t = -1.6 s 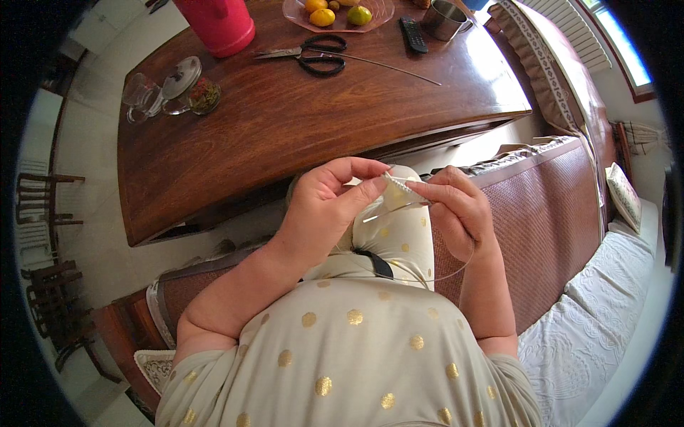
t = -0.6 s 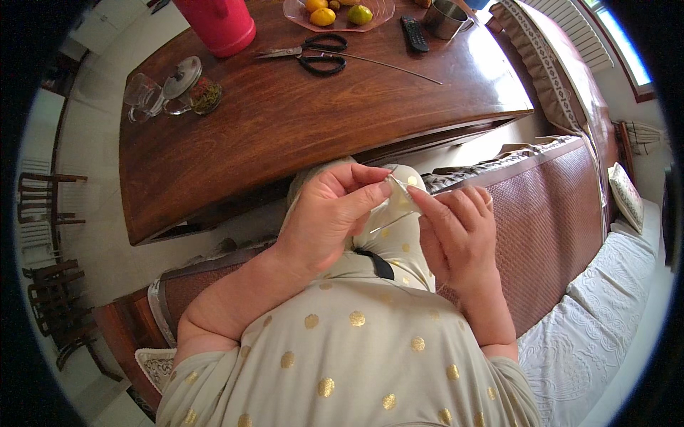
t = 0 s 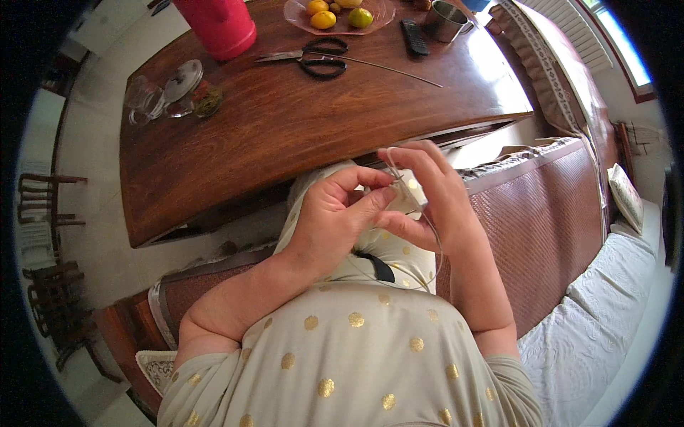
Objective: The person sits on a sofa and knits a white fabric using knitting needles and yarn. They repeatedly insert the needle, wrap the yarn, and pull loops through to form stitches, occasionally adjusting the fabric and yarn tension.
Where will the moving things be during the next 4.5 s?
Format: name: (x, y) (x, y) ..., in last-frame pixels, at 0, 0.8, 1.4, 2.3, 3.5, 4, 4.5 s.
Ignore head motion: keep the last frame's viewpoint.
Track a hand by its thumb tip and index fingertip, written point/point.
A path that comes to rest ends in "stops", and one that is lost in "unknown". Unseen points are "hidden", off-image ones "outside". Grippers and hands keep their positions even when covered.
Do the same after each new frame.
white knitted fabric: (406, 196) (386, 195) (400, 201) (397, 199) (391, 193) (396, 198) (400, 206)
circular knitting needle: (411, 196) (397, 184) (411, 189) (407, 193) (401, 183) (409, 189) (410, 198)
left hand: (389, 190)/(392, 182) (375, 184)/(378, 172) (393, 197)/(400, 188) (392, 185)/(392, 169) (381, 174)/(378, 160) (382, 187)/(384, 174) (385, 192)/(386, 182)
right hand: (381, 212)/(393, 157) (400, 207)/(402, 182) (415, 202)/(417, 189) (420, 214)/(412, 187) (409, 204)/(403, 178) (426, 204)/(413, 181) (428, 211)/(415, 192)

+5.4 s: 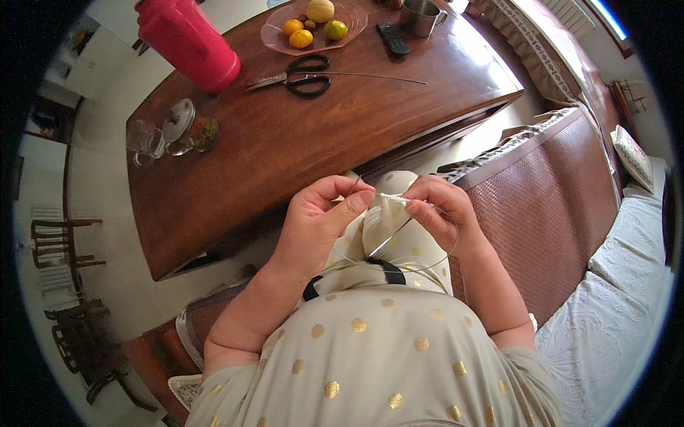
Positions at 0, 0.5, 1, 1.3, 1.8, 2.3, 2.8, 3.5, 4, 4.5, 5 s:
white knitted fabric: (389, 211) (398, 224) (403, 232) (406, 248) (397, 228) (387, 223) (405, 227) (433, 197) (429, 257) (381, 272) (364, 214)
circular knitting needle: (400, 199) (453, 213) (466, 232) (375, 339) (403, 156) (368, 163) (398, 166) (524, 139) (545, 194) (542, 207) (454, 188)
left hand: (365, 196)/(369, 188) (308, 261)/(378, 254) (406, 258)/(426, 232) (421, 263)/(442, 218) (394, 202)/(403, 188) (343, 242)/(360, 228) (327, 208)/(330, 198) (378, 136)/(389, 140) (341, 210)/(370, 188) (256, 203)/(279, 209) (265, 174)/(283, 189)
right hand: (407, 206)/(406, 203) (424, 205)/(412, 206) (426, 239)/(414, 216) (500, 199)/(481, 170) (564, 384)/(552, 373) (455, 256)/(465, 227) (406, 261)/(404, 248) (541, 179)/(530, 131) (532, 221)/(524, 172) (494, 216)/(474, 210) (442, 203)/(429, 201)

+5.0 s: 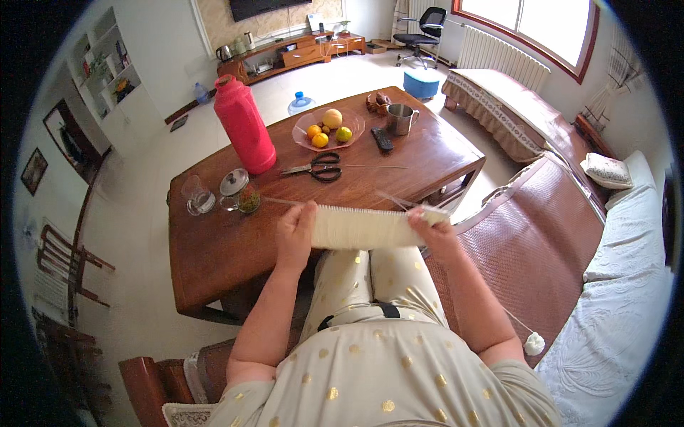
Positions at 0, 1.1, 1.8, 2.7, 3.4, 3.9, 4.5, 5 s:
white knitted fabric: (366, 228) (355, 279) (363, 276) (366, 278) (368, 270) (367, 272) (360, 258) (362, 259)
circular knitting needle: (417, 207) (394, 266) (398, 249) (394, 266) (397, 257) (389, 267) (390, 275) (387, 262)
left hand: (310, 203)/(317, 217) (339, 274)/(338, 268) (372, 253)/(378, 243) (374, 276)/(378, 270) (372, 274)/(378, 271) (372, 277)/(376, 273) (385, 276)/(389, 274) (381, 267)/(387, 254)
right hand: (411, 216)/(404, 219) (372, 276)/(369, 281) (419, 245)/(416, 239) (409, 269)/(405, 260) (402, 275)/(400, 263) (404, 260)/(396, 254) (437, 270)/(433, 273) (392, 281)/(397, 277)

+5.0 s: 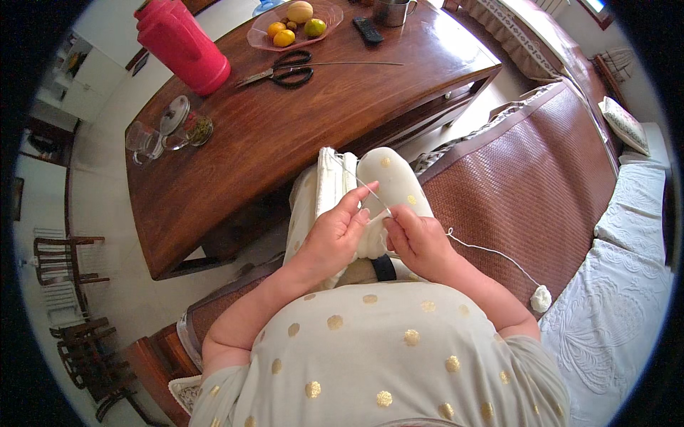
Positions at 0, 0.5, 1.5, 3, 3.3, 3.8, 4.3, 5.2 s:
white knitted fabric: (342, 197) (341, 207) (337, 221) (327, 234) (334, 234) (334, 221) (324, 205) (328, 209)
circular knitting needle: (378, 200) (391, 199) (358, 179) (365, 190) (365, 196) (376, 198) (380, 207) (373, 199)
left hand: (369, 212)/(378, 190) (362, 236)/(374, 219) (333, 210)/(348, 165) (340, 202)/(347, 192) (354, 206)/(354, 195) (349, 216)/(355, 198) (375, 267)/(380, 256) (366, 269)/(376, 259)
right hand: (386, 228)/(393, 223) (393, 200)/(395, 201) (373, 174)/(369, 183) (384, 188)/(382, 189) (377, 195)/(376, 194) (394, 183)/(382, 178) (379, 197)/(370, 185) (380, 147)/(383, 147)

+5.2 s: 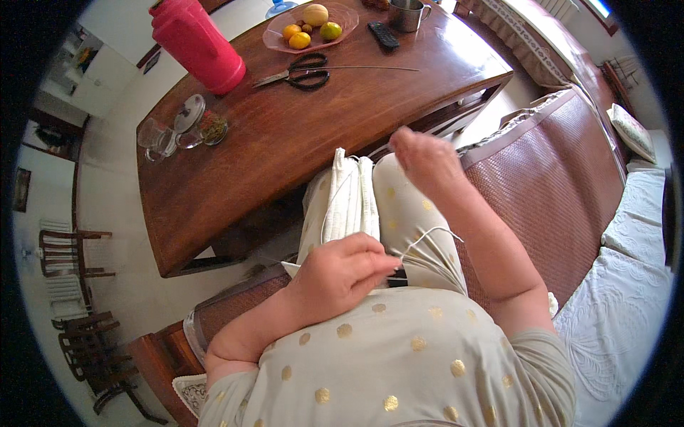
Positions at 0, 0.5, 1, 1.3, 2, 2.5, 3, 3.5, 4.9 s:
white knitted fabric: (349, 211) (352, 205) (345, 231) (355, 212) (353, 221) (351, 204) (344, 197) (343, 201) (339, 202)
circular knitting needle: (390, 203) (409, 220) (425, 200) (418, 205) (402, 211) (419, 254) (403, 240) (401, 211) (393, 229)
left hand: (385, 272)/(395, 262) (368, 237)/(374, 225) (268, 171)/(274, 159) (367, 231)/(372, 219) (354, 217)/(364, 209) (356, 219)/(365, 219) (364, 226)/(374, 223) (368, 238)/(380, 226) (377, 235)/(384, 228)
right hand: (398, 152)/(401, 152) (391, 233)/(386, 216) (395, 227)/(390, 221) (390, 218)/(389, 206) (433, 220)/(408, 210) (435, 203)/(426, 189) (392, 251)/(405, 235) (404, 237)/(398, 206) (395, 240)/(396, 227)

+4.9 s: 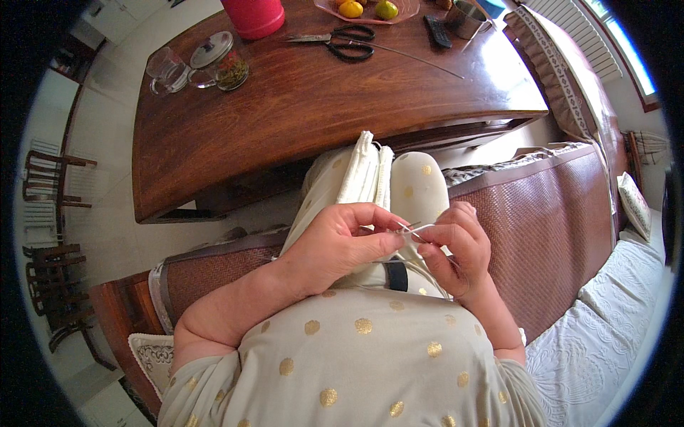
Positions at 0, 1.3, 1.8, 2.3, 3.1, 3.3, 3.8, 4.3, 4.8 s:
left hand: (399, 240)/(407, 233) (400, 238)/(409, 232) (407, 229)/(413, 236) (394, 218)/(402, 225) (398, 239)/(408, 230) (398, 238)/(408, 231) (393, 235)/(405, 228) (399, 229)/(406, 235) (395, 224)/(399, 231)
right hand: (414, 249)/(420, 236) (426, 251)/(425, 238) (398, 281)/(404, 210) (428, 247)/(428, 228) (419, 244)/(424, 222) (426, 240)/(428, 221) (438, 244)/(428, 234) (409, 259)/(420, 217) (421, 255)/(425, 231)

